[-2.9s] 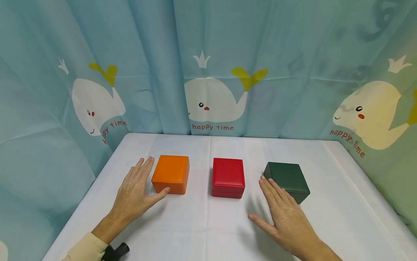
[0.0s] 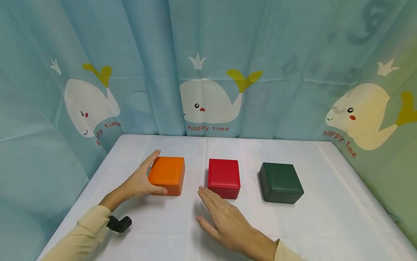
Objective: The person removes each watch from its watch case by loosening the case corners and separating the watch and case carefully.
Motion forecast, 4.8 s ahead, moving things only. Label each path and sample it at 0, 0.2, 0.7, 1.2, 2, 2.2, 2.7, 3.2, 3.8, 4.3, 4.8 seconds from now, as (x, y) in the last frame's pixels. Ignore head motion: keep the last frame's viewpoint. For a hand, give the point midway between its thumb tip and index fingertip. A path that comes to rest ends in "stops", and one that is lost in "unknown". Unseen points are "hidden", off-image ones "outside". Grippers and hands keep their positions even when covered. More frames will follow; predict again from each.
right hand: (197, 206) (196, 203) (191, 198) (187, 198) (181, 186) (180, 186) (177, 184) (175, 183) (174, 187) stops

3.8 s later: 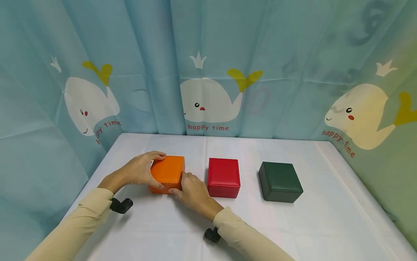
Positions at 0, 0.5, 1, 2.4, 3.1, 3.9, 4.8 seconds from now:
orange watch case: (167, 174) (167, 173) (167, 173) (168, 165) stops
left hand: (164, 172) (165, 170) (165, 166) (165, 146) (166, 139) (163, 140) (156, 155)

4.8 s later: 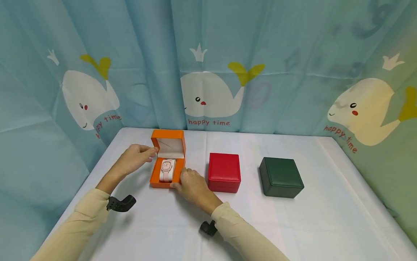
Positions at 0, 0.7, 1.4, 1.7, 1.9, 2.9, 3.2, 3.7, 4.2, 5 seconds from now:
pink wristwatch: (166, 168) (166, 168) (166, 168) (165, 169) (165, 170) (164, 163) (163, 165) (165, 168) (170, 179) (172, 191)
white watch cushion: (169, 170) (169, 170) (170, 170) (170, 169) (170, 169) (170, 160) (169, 162) (171, 166) (175, 180) (176, 193)
left hand: (156, 150) (166, 167) (167, 171) (166, 171) (165, 170) (169, 160) (167, 162) (169, 166) (174, 177) (179, 191)
right hand: (176, 183) (176, 182) (176, 183) (176, 182) (177, 183) (176, 182) (176, 182) (175, 166) (177, 177) (177, 188)

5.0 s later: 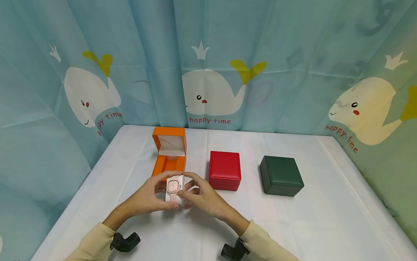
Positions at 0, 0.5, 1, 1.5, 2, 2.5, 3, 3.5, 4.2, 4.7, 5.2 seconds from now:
right hand: (178, 185) (180, 189) (181, 189) (182, 191) (181, 193) (179, 193) (182, 196) (180, 193) stops

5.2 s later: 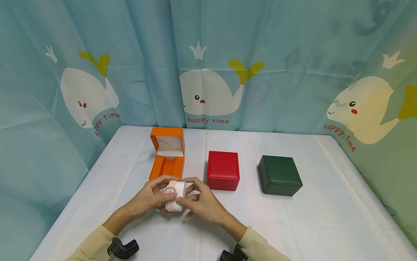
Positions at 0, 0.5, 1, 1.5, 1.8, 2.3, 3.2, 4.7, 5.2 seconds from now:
pink wristwatch: (170, 195) (171, 196) (170, 196) (160, 191) (157, 192) (158, 198) (158, 213) stops
left hand: (177, 189) (177, 190) (177, 190) (166, 185) (163, 186) (163, 188) (165, 198) (161, 196) (161, 198)

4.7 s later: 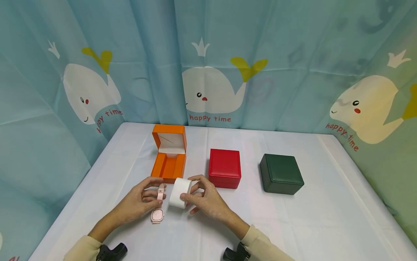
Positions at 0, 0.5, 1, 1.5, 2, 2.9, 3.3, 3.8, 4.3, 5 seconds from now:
white watch cushion: (180, 193) (180, 193) (178, 193) (174, 190) (170, 188) (165, 180) (165, 175) (165, 169) (167, 165) (168, 166)
left hand: (163, 193) (162, 195) (163, 192) (171, 196) (173, 192) (166, 186) (166, 181) (166, 173) (169, 169) (171, 169)
right hand: (183, 189) (183, 189) (181, 189) (178, 186) (173, 185) (177, 181) (175, 188) (172, 190) unknown

